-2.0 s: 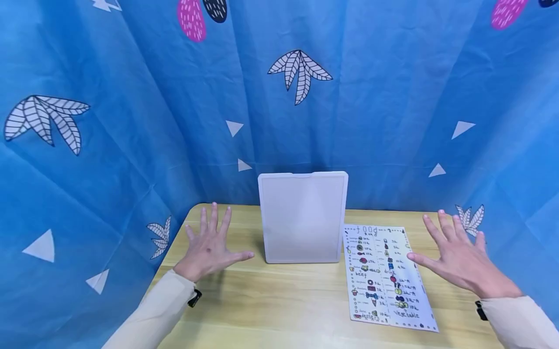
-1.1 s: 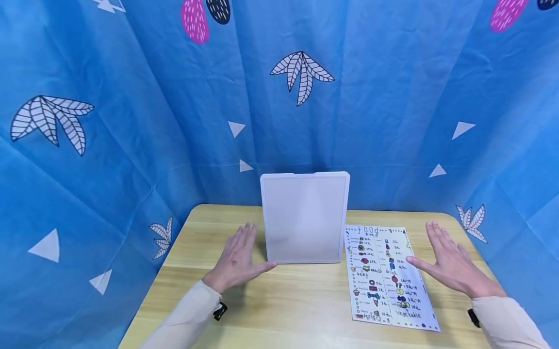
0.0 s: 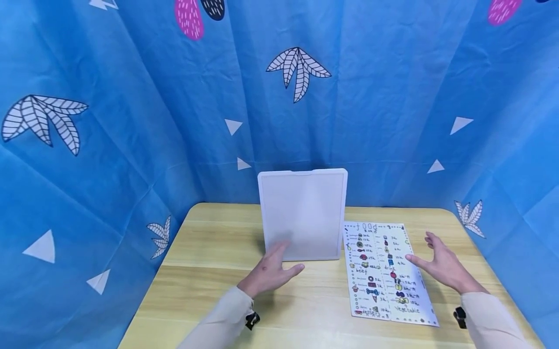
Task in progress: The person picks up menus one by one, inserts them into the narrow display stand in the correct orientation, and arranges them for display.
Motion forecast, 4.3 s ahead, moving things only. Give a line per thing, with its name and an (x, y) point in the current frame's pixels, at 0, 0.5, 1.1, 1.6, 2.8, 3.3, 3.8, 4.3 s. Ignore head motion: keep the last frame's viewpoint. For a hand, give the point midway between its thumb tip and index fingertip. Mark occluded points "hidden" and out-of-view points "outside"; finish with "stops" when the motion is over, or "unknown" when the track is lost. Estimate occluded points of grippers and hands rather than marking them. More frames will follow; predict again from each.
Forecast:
left hand: (293, 254) (314, 266) (327, 271) (337, 273) (347, 279) (350, 279) (347, 274) (346, 275)
right hand: (417, 245) (416, 247) (416, 247) (415, 248) (410, 252) (410, 252) (410, 256) (412, 262)

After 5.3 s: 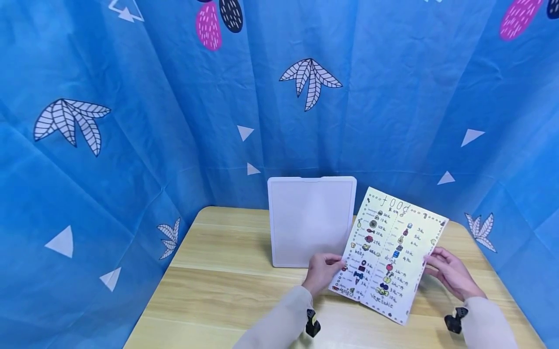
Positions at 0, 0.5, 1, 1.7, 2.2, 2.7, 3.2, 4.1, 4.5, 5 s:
hand-drawn paper food menu: (387, 255) (381, 250) (371, 238) (359, 220) (353, 205) (346, 192) (342, 176) (331, 156) (330, 143) (328, 132)
left hand: (343, 264) (335, 258) (322, 244) (308, 229) (301, 216) (295, 207) (290, 193) (279, 173) (276, 162) (272, 151)
right hand: (422, 254) (419, 242) (414, 238) (402, 219) (397, 200) (390, 190) (384, 171) (376, 145) (375, 134) (375, 124)

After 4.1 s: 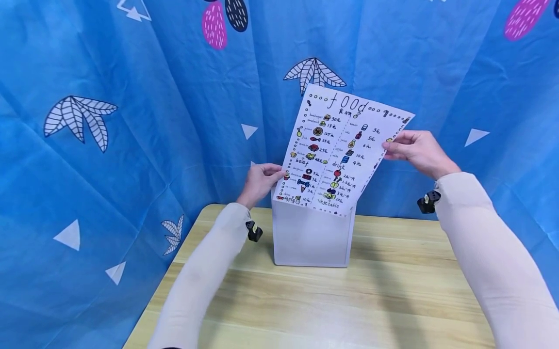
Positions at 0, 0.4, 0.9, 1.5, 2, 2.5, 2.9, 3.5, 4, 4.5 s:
hand-drawn paper food menu: (335, 155) (333, 141) (331, 131) (324, 123) (323, 117) stops
left hand: (282, 171) (279, 160) (275, 149) (270, 143) (270, 140) (267, 136) (267, 136) (267, 136) (268, 138) (272, 139)
right hand: (379, 145) (379, 133) (378, 123) (369, 125) (361, 136) stops

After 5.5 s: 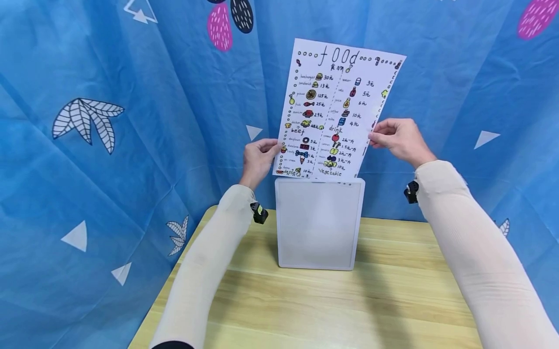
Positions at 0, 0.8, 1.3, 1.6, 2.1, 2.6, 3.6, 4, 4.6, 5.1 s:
hand-drawn paper food menu: (330, 118) (330, 120) (326, 125) (321, 127) (319, 130) (321, 131) (321, 138) (320, 144) stops
left hand: (279, 143) (281, 147) (280, 155) (279, 159) (274, 156) (274, 138) (273, 130) (273, 136) (273, 141) (273, 141)
right hand: (368, 135) (370, 135) (367, 135) (364, 136) (361, 138) (363, 137) (366, 123) (366, 129) (367, 112) (370, 92)

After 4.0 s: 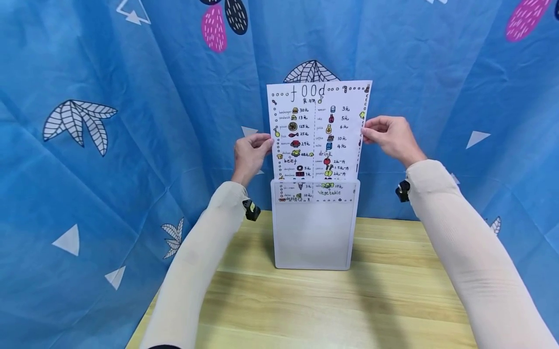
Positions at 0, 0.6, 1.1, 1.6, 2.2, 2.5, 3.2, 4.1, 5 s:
hand-drawn paper food menu: (315, 144) (315, 148) (315, 149) (315, 152) (316, 157) (315, 160) (315, 165) (314, 170) (314, 172)
left hand: (268, 137) (268, 142) (268, 142) (269, 145) (271, 150) (271, 153) (270, 158) (269, 145) (266, 119)
right hand: (360, 130) (362, 113) (364, 93) (363, 98) (365, 106) (364, 108) (362, 114) (361, 119) (361, 119)

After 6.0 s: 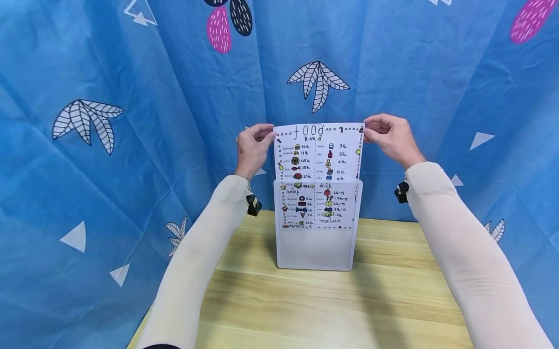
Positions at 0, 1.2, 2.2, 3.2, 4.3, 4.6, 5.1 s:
hand-drawn paper food menu: (316, 179) (316, 187) (317, 193) (317, 196) (316, 202) (316, 204) (316, 207)
left hand: (272, 128) (271, 137) (271, 143) (273, 149) (273, 155) (273, 156) (274, 160)
right hand: (361, 126) (359, 135) (358, 142) (357, 146) (356, 153) (356, 155) (355, 159)

